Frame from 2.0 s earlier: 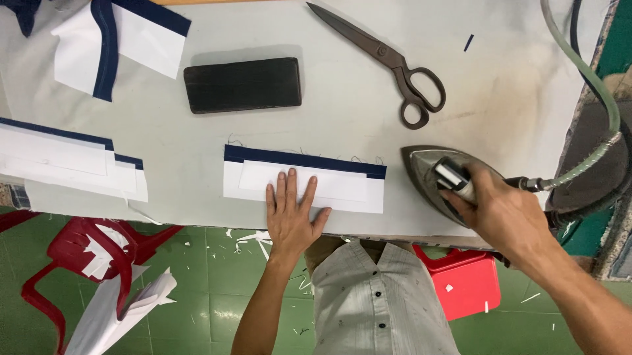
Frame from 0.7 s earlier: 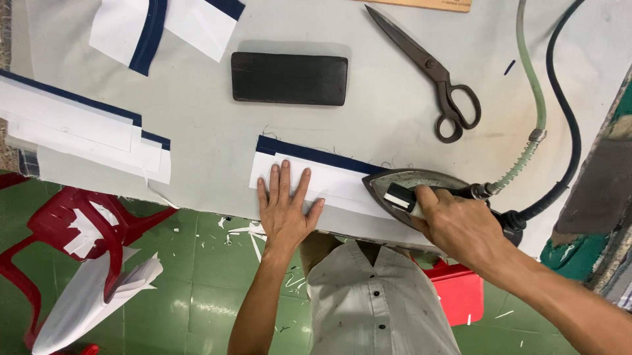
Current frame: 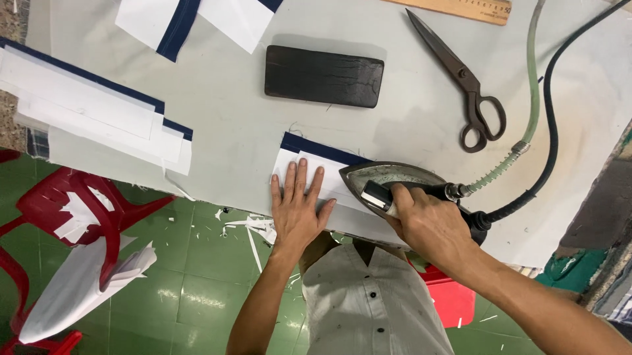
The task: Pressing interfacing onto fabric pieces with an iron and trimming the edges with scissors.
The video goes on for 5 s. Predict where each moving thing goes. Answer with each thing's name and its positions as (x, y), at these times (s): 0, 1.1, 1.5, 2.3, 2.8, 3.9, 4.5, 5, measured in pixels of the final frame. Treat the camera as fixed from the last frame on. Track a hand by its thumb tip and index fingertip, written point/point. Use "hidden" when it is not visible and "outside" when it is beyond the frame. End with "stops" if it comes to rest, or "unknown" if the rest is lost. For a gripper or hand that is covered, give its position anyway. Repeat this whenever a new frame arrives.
steam iron: (410, 200) (412, 203) (401, 188) (353, 175) (362, 175) (319, 182) (306, 182) (291, 177)
black rectangular block: (324, 76) (324, 76) (324, 76) (324, 76) (321, 68) (415, 203) (416, 208) (429, 203)
left hand: (334, 200)/(320, 169) (334, 194)/(322, 165) (323, 188)/(310, 159) (301, 186)/(287, 157) (332, 102)/(339, 48) (424, 221)/(449, 199) (438, 229)/(436, 193) (457, 230)/(460, 189)
right hand: (389, 216)/(401, 192) (393, 221)/(399, 180) (374, 202)/(398, 183) (322, 192)/(347, 165) (327, 185)/(353, 163) (282, 191)/(283, 155) (271, 193)/(291, 169) (256, 187)/(274, 163)

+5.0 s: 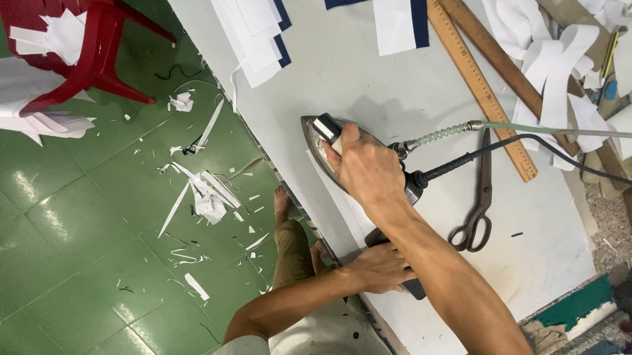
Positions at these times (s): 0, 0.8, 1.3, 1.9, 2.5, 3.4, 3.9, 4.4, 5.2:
steam iron: (357, 163) (357, 177) (364, 194) (359, 186) (358, 178) (351, 165) (350, 161) (346, 153) (344, 147)
black rectangular block: (397, 262) (388, 255) (385, 256) (395, 267) (387, 250) (392, 256) (388, 248) stops
left hand: (402, 296)/(427, 267) (405, 272)/(411, 264) (391, 278)/(409, 268) (402, 281)/(417, 278) (398, 266)/(403, 261) (413, 271)/(411, 267) (409, 256)/(414, 249) (405, 256)/(412, 252) (403, 257)/(411, 256)
right hand: (325, 146)/(354, 142) (329, 151)/(352, 153) (333, 172)/(359, 173) (328, 163)/(355, 162) (325, 162)/(351, 158) (318, 150)/(345, 146) (316, 141)/(342, 137) (309, 134)/(335, 129) (307, 127)/(331, 122)

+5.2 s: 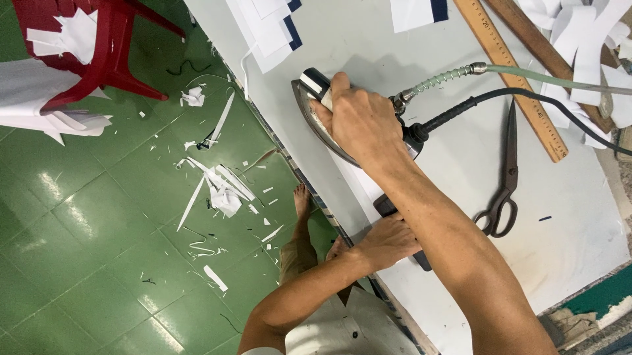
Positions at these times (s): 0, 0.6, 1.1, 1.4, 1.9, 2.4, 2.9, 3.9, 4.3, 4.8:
steam iron: (354, 123) (377, 113) (461, 233) (434, 229) (447, 247) (436, 262) (428, 258) (438, 258) (427, 246) (424, 209)
black rectangular block: (404, 232) (403, 223) (362, 140) (372, 141) (377, 139) (326, 76) (320, 74) (323, 69) (321, 80) (322, 76)
left hand: (416, 240)/(424, 239) (413, 237)/(425, 234) (370, 159)/(377, 130) (375, 149)/(383, 130) (378, 162)/(390, 128) (333, 99)/(332, 57) (328, 94)/(325, 57) (329, 97)/(325, 54) (327, 104)/(325, 63) (328, 99)/(323, 60)
right hand: (314, 103)/(340, 98) (334, 107)/(365, 90) (436, 213)/(464, 199) (408, 216)/(428, 199) (425, 228)/(444, 227) (413, 246)/(434, 244) (410, 239)/(431, 241) (419, 242)/(436, 238) (407, 228)/(425, 229) (401, 194)/(422, 193)

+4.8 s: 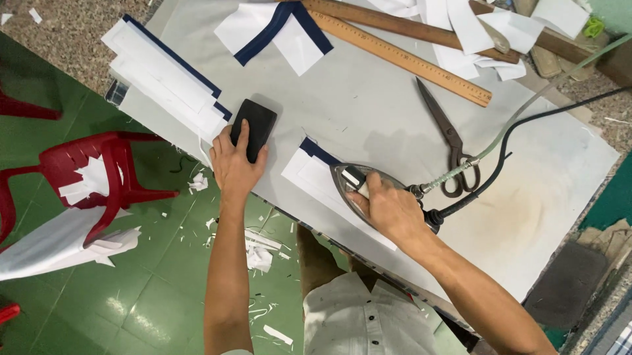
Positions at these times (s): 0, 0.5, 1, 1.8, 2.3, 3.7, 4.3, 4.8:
steam iron: (378, 197) (349, 168) (345, 163) (345, 180) (345, 174) (313, 169) (305, 162) (304, 159)
black rectangular block: (250, 133) (248, 133) (250, 132) (238, 147) (396, 254) (386, 226) (380, 217) (385, 214)
left hand: (265, 148)/(244, 122) (264, 148)/(243, 123) (266, 148)/(244, 123) (257, 164)/(235, 140) (395, 273)/(414, 249) (405, 218)/(400, 216) (396, 213)/(395, 207) (401, 212)/(400, 214)
right hand: (349, 194)/(373, 185) (318, 168)/(341, 155) (314, 165)/(339, 158) (320, 174)/(342, 163) (313, 165)/(337, 158) (281, 174)/(301, 163) (272, 170)/(290, 154) (272, 169)/(288, 151)

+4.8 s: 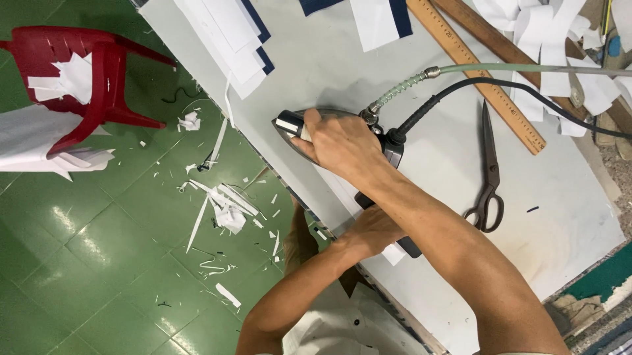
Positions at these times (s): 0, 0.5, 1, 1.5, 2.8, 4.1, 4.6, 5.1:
steam iron: (334, 141) (333, 132) (333, 129) (345, 109) (423, 240) (428, 254) (420, 232) (412, 220)
black rectangular block: (388, 224) (389, 223) (387, 218) (373, 200) (355, 153) (351, 141) (321, 107) (327, 118)
left hand: (406, 228)/(403, 229) (412, 227)/(413, 224) (410, 229)/(411, 230) (393, 215)/(415, 203) (359, 162)/(368, 147) (354, 160)/(359, 133) (325, 136)/(329, 102) (331, 142)/(333, 110)
right hand: (294, 139)/(317, 125) (290, 135)/(315, 121) (290, 133)/(314, 118) (305, 125)/(327, 98) (403, 227)/(424, 222) (412, 240)/(430, 241) (397, 223)/(417, 214) (388, 211)/(406, 208)

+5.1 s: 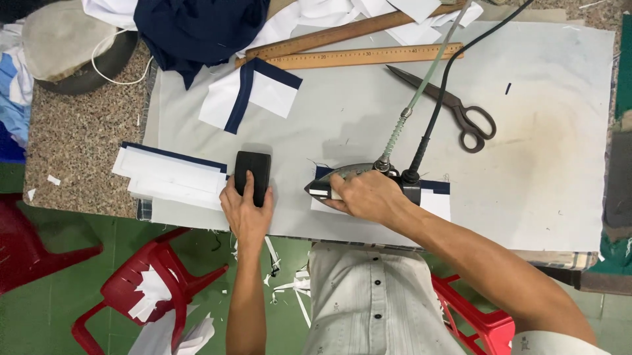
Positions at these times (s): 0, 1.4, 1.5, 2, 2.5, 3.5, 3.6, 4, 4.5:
steam iron: (362, 189) (382, 198) (388, 199) (504, 225) (600, 172) (542, 134) stops
black rectangular block: (252, 180) (285, 184) (288, 185) (347, 195) (416, 213) (298, 167) (297, 165) (256, 105) (256, 105)
large tailor's scissors: (451, 103) (451, 103) (451, 103) (451, 103) (451, 103) (420, 165) (424, 188) (414, 293) (404, 270)
left hand: (270, 190)/(250, 173) (276, 201)/(303, 168) (277, 201)/(306, 170) (328, 209)/(360, 182) (389, 226)/(424, 200) (298, 187)/(314, 155) (297, 186)/(312, 153) (282, 163)/(283, 136) (305, 209)/(292, 178)
right hand: (326, 201)/(344, 186) (351, 206)/(369, 193) (354, 207)/(372, 194) (427, 221)/(444, 209) (543, 158)/(563, 145) (417, 201)/(431, 177) (408, 222)/(430, 208) (404, 329)/(411, 316) (397, 298)/(389, 290)

